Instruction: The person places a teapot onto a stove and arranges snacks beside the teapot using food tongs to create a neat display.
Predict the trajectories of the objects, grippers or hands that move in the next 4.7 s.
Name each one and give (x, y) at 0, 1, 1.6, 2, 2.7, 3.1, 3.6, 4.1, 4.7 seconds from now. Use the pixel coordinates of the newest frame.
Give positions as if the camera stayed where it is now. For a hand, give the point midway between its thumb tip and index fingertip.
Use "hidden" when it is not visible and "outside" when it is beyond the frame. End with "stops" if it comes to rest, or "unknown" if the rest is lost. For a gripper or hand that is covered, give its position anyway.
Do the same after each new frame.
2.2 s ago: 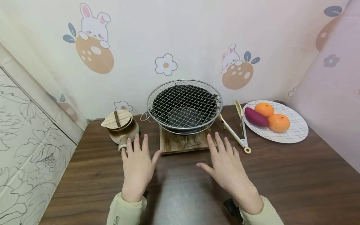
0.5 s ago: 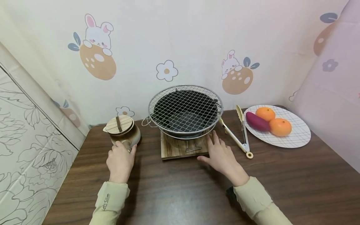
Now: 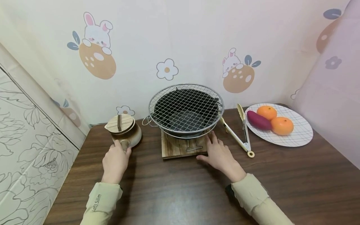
ceramic teapot with wooden lid: (124, 133) (128, 132) (128, 132) (128, 132) (127, 130) (123, 126) (121, 113) (125, 95) (141, 85)
left hand: (128, 147) (118, 148) (118, 148) (119, 147) (118, 143) (113, 138) (109, 126) (115, 107) (131, 96)

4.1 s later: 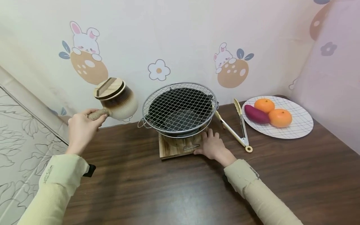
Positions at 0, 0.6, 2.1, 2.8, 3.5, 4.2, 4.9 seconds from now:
ceramic teapot with wooden lid: (117, 99) (131, 88) (164, 85) (168, 85) stops
left hand: (107, 112) (123, 100) (155, 94) (156, 93) (155, 92) (154, 89) (144, 86)

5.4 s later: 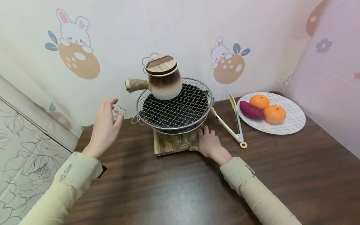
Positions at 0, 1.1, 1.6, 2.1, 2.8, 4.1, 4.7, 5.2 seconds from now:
left hand: (122, 106) (148, 139) (163, 141) (172, 141) (172, 143) stops
right hand: (199, 139) (199, 138) (199, 138) (199, 138) (202, 139) (234, 123) (237, 123) (240, 122)

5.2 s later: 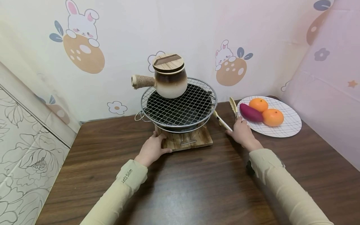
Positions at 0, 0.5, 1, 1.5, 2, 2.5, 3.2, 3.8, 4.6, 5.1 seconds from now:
food tongs with cream tips: (229, 121) (230, 117) (236, 114) (249, 114) (257, 117) (265, 121) (266, 120) (266, 121) (263, 119) (257, 111)
purple sweet potato: (251, 113) (251, 113) (251, 113) (251, 113) (251, 113) (251, 113) (251, 113) (251, 113) (249, 111) (240, 98)
right hand: (241, 123) (242, 118) (250, 117) (264, 119) (273, 121) (282, 125) (284, 126) (284, 130) (281, 129) (275, 117)

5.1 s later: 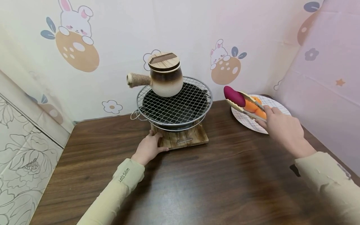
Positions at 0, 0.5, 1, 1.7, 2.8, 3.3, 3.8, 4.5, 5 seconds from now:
food tongs with cream tips: (251, 109) (246, 95) (239, 89) (226, 92) (217, 95) (216, 94) (221, 94) (247, 91) (266, 96)
purple sweet potato: (235, 97) (227, 82) (218, 75) (203, 79) (197, 85) stops
right hand: (268, 115) (264, 102) (257, 95) (243, 97) (234, 100) (234, 100) (239, 100) (265, 99) (283, 103)

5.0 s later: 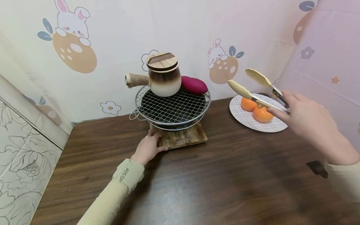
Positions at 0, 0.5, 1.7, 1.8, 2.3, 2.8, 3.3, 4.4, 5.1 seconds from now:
food tongs with cream tips: (263, 94) (274, 106) (280, 117) (279, 119) (279, 122) (277, 124) (277, 124) (274, 111) (256, 99)
orange: (263, 114) (263, 114) (263, 114) (263, 114) (263, 114) (263, 114) (263, 113) (259, 97) (236, 82)
right hand: (280, 102) (291, 114) (295, 124) (296, 127) (294, 129) (293, 130) (291, 130) (288, 117) (273, 104)

